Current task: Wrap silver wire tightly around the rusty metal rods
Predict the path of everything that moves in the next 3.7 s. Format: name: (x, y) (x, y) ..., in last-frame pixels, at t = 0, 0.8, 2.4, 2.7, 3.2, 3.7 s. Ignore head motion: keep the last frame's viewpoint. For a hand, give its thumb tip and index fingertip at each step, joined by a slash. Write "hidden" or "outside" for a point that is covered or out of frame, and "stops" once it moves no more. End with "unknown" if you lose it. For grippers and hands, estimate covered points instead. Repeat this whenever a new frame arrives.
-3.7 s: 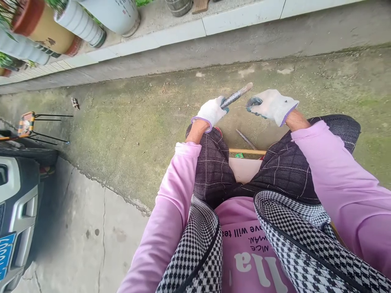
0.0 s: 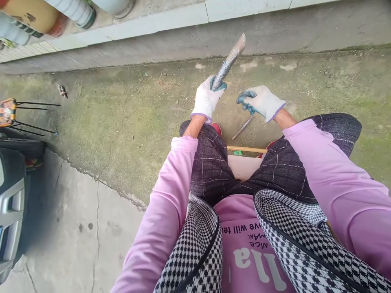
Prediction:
thick rusty rod wrapped in silver wire: (224, 71) (230, 82) (239, 102) (212, 70) (239, 115) (224, 75)
thin rusty rod wrapped in silver wire: (243, 127) (244, 124) (249, 130) (254, 123) (256, 125) (257, 117)
left hand: (221, 86)/(220, 85) (226, 95)/(227, 90) (237, 115)/(234, 113) (220, 82)/(217, 86) (229, 122)/(231, 120) (223, 92)/(223, 91)
right hand: (233, 103)/(237, 104) (238, 104)/(239, 105) (240, 101)/(249, 99) (237, 109)/(241, 108) (265, 88)/(260, 87) (239, 102)/(244, 102)

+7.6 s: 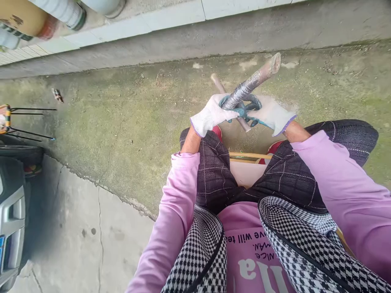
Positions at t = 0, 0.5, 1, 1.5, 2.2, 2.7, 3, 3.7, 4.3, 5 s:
thick rusty rod wrapped in silver wire: (241, 92) (236, 83) (199, 76) (204, 78) (198, 84) (217, 85) (224, 87) (204, 91) (176, 75) (234, 83)
thin rusty rod wrapped in silver wire: (246, 120) (244, 99) (249, 83) (255, 81) (254, 80) (253, 76) (254, 75) (252, 78) (248, 82) (253, 112)
left hand: (241, 117)/(238, 112) (242, 104)/(243, 101) (250, 104)/(241, 106) (238, 93)/(227, 112) (229, 112)/(228, 114) (245, 117)/(236, 125) (251, 119)/(240, 127) (237, 117)/(225, 124) (218, 94)/(217, 105) (235, 108)/(230, 102)

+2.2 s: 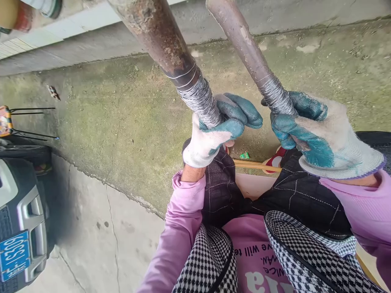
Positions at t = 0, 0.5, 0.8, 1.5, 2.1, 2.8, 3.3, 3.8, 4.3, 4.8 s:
thick rusty rod wrapped in silver wire: (195, 92) (221, 98) (230, 100) (204, 103) (166, 85) (241, 84) (237, 80) (225, 74) (257, 121) (240, 126)
thin rusty rod wrapped in silver wire: (273, 91) (274, 88) (275, 86) (273, 92) (266, 97) (265, 121) (265, 127) (253, 139) (260, 141) (258, 145)
left hand: (237, 130)/(234, 125) (261, 151)/(246, 147) (270, 156)/(250, 146) (249, 143)/(231, 140) (223, 110)/(221, 116) (242, 114)/(237, 108) (260, 106)/(247, 107) (243, 96)/(233, 95) (244, 133)/(248, 130) (225, 125)/(229, 124)
right hand: (259, 121)/(276, 118) (261, 119)/(279, 122) (262, 120)/(282, 120) (271, 112)/(292, 131) (266, 125)/(275, 124) (266, 107)/(263, 102) (255, 116)/(245, 98) (247, 107)/(246, 111) (266, 97)/(266, 100) (246, 125)/(251, 126)

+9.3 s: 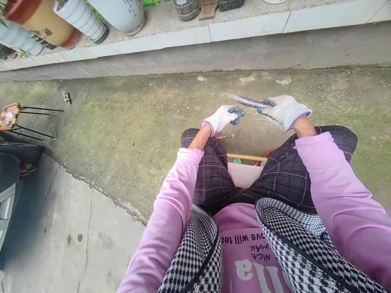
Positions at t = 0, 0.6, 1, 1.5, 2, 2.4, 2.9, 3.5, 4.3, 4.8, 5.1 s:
thick rusty rod wrapped in silver wire: (250, 103) (249, 125) (249, 109) (247, 112) (250, 117) (246, 102) (244, 103) (243, 105) (247, 131) (251, 113) (255, 95)
thin rusty rod wrapped in silver wire: (222, 137) (223, 137) (223, 138) (246, 128) (223, 140) (235, 129) (221, 134) (234, 131) (225, 131) (226, 134) (232, 132)
left hand: (240, 119)/(242, 116) (238, 118)/(239, 117) (238, 116)/(239, 116) (237, 118)/(239, 118) (237, 119)/(238, 118) (240, 111)/(242, 109) (243, 112)/(242, 114) (248, 100)/(240, 102) (236, 117)/(229, 119) (246, 118)/(246, 117) (239, 115)/(240, 114)
right hand: (255, 112)/(260, 114) (256, 134)/(261, 130) (254, 118)/(258, 119) (251, 120)/(259, 119) (257, 124)/(262, 124) (246, 111)/(254, 114) (247, 113)/(255, 114) (245, 120)/(248, 116) (257, 142)/(264, 136) (249, 124)/(256, 121) (251, 113)/(253, 111)

